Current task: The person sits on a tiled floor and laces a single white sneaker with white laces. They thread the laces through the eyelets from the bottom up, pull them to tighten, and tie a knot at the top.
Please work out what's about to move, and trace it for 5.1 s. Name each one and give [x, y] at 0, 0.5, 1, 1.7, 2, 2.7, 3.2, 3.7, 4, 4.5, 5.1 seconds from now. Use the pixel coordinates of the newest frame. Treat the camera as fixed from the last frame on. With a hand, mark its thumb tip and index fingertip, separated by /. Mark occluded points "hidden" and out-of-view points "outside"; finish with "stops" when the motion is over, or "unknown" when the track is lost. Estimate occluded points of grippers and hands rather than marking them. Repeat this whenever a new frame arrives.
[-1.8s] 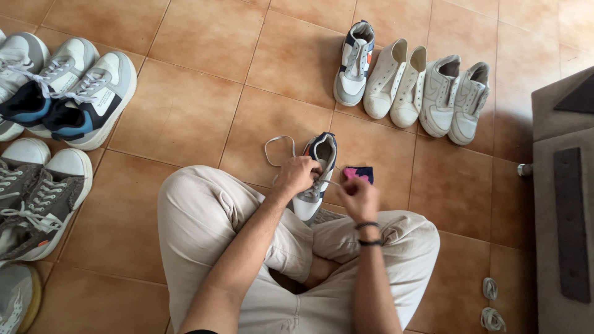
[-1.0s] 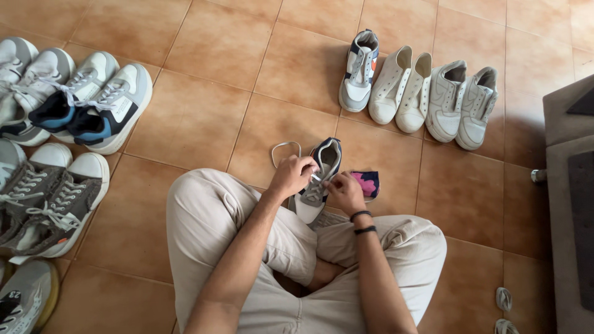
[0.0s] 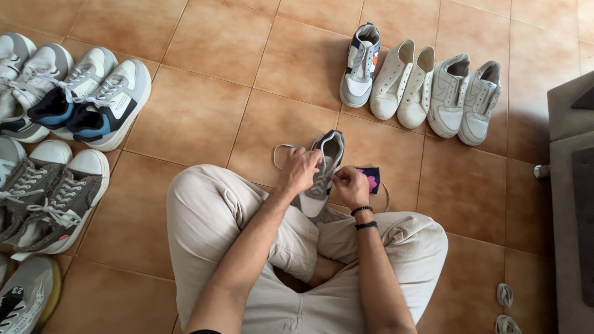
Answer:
white, grey and navy sneaker: [320, 175] [317, 180] [319, 179] [329, 184] [329, 184] [329, 184] [329, 184] [321, 183] stops
white shoelace: [321, 178] [319, 179] [321, 176] [328, 183] [355, 194] [411, 227] [342, 206] [323, 178] [320, 173] stops
left hand: [318, 170]/[316, 164] [318, 175]/[312, 172] [314, 172]/[308, 172] [322, 180]/[319, 182] [358, 195]/[361, 197] [408, 227]/[411, 221] [218, 111]/[211, 104] [313, 173]/[325, 162] [314, 173]/[318, 166] [313, 170]/[316, 165] [315, 175]/[311, 169]
right hand: [330, 178]/[337, 179] [326, 178]/[332, 176] [326, 174]/[334, 174] [355, 178]/[353, 182] [387, 191]/[382, 197] [422, 222]/[446, 211] [519, 207]/[527, 209] [335, 172]/[334, 166] [329, 169]/[330, 166] [330, 170]/[328, 167] [327, 173]/[324, 167]

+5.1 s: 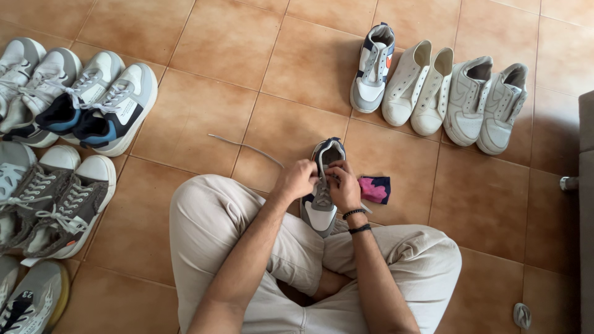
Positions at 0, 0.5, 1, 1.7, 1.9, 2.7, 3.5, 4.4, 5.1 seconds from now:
white shoelace: [321, 182] [316, 180] [300, 175] [310, 174] [308, 172] [316, 184] [316, 194] [326, 184] [326, 188]
left hand: [318, 180]/[313, 174] [306, 178]/[301, 178] [215, 151]/[214, 149] [298, 167]/[291, 166] [289, 153]/[280, 153] [316, 183]/[311, 182] [313, 197]/[319, 197] [329, 175]/[327, 174] [325, 181]/[324, 175]
right hand: [330, 178]/[327, 172] [329, 180]/[328, 174] [328, 181]/[328, 178] [330, 178]/[329, 177] [330, 177]/[327, 179] [329, 187]/[330, 178] [322, 192]/[322, 182] [335, 189]/[334, 176] [337, 186]/[335, 179]

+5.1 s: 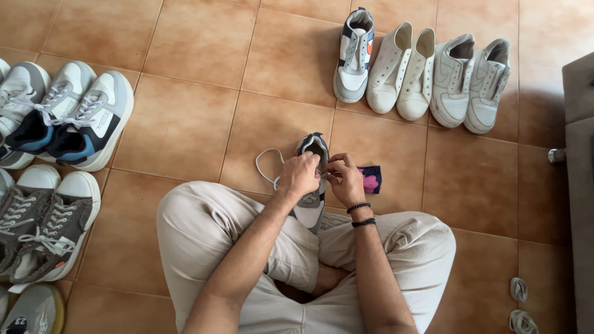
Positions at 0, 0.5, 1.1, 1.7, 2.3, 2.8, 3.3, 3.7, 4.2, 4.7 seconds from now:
white, grey and navy sneaker: [310, 183] [309, 184] [310, 183] [311, 185] [312, 186] [327, 187] [323, 184] [323, 186] [321, 182] [317, 179]
left hand: [316, 172]/[314, 166] [318, 171]/[312, 168] [317, 170]/[316, 170] [312, 171]/[314, 171] [311, 173]/[313, 172] [323, 177]/[327, 173] [322, 172]/[323, 168] [318, 164]/[320, 161] [318, 169]/[313, 166] [319, 165]/[312, 165]
right hand: [328, 176]/[325, 168] [328, 176]/[325, 169] [320, 179]/[329, 174] [422, 181]/[427, 186] [329, 179]/[336, 181] [339, 176]/[350, 178] [348, 181]/[348, 174] [334, 179]/[347, 179] [366, 175]/[371, 178] [325, 172]/[333, 171]

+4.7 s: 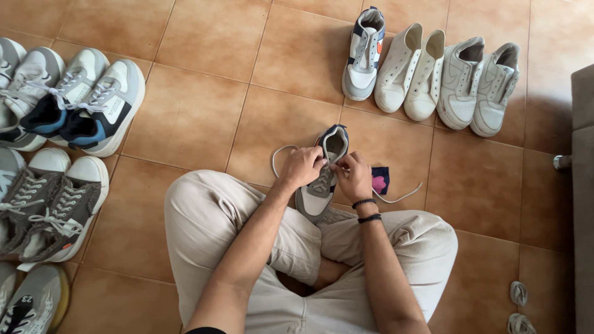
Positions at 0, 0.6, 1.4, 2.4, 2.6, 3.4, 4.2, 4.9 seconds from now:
white shoelace: [327, 171] [327, 167] [331, 171] [395, 222] [394, 222] [367, 216] [356, 201] [323, 175]
left hand: [326, 160]/[319, 159] [320, 161]/[315, 159] [318, 170]/[315, 168] [392, 233]/[395, 195] [391, 239]/[390, 190] [376, 216]/[373, 213] [347, 176]/[345, 173] [244, 148]/[246, 140]
right hand: [331, 166]/[340, 166] [338, 160]/[342, 160] [354, 171]/[354, 177] [402, 212]/[418, 200] [397, 206]/[403, 200] [387, 219]/[382, 210] [422, 219]/[413, 216] [384, 179]/[384, 172]

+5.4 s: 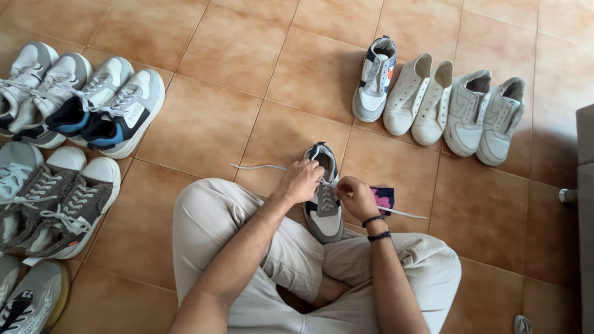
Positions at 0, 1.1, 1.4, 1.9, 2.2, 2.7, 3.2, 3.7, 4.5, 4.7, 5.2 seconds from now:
white shoelace: [327, 186] [329, 187] [331, 188] [332, 187] [333, 187] [337, 186] stops
left hand: [319, 182]/[318, 177] [322, 182]/[321, 180] [327, 182]/[324, 180] [324, 183]/[321, 180] [322, 185]/[322, 182] [327, 182]/[323, 182] [336, 186]/[333, 186] [338, 180]/[338, 182] [345, 180]/[337, 184] [346, 182]/[333, 183] [338, 184]/[337, 184]
right hand: [334, 190]/[339, 186] [336, 188]/[339, 186] [338, 187]/[340, 185] [343, 186]/[347, 187] [344, 184]/[348, 187] [350, 189]/[355, 192] [354, 187]/[348, 190] [349, 184]/[347, 183] stops

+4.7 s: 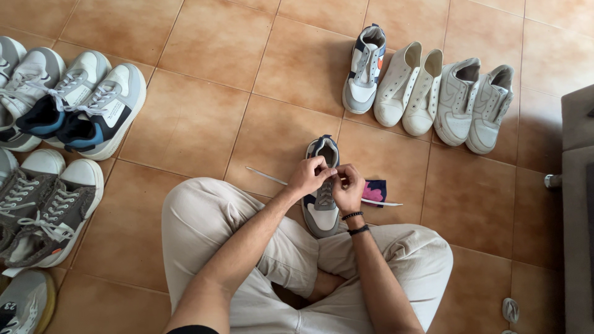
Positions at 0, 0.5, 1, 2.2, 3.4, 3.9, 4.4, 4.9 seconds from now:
left hand: [336, 171]/[323, 172] [328, 174]/[327, 173] stops

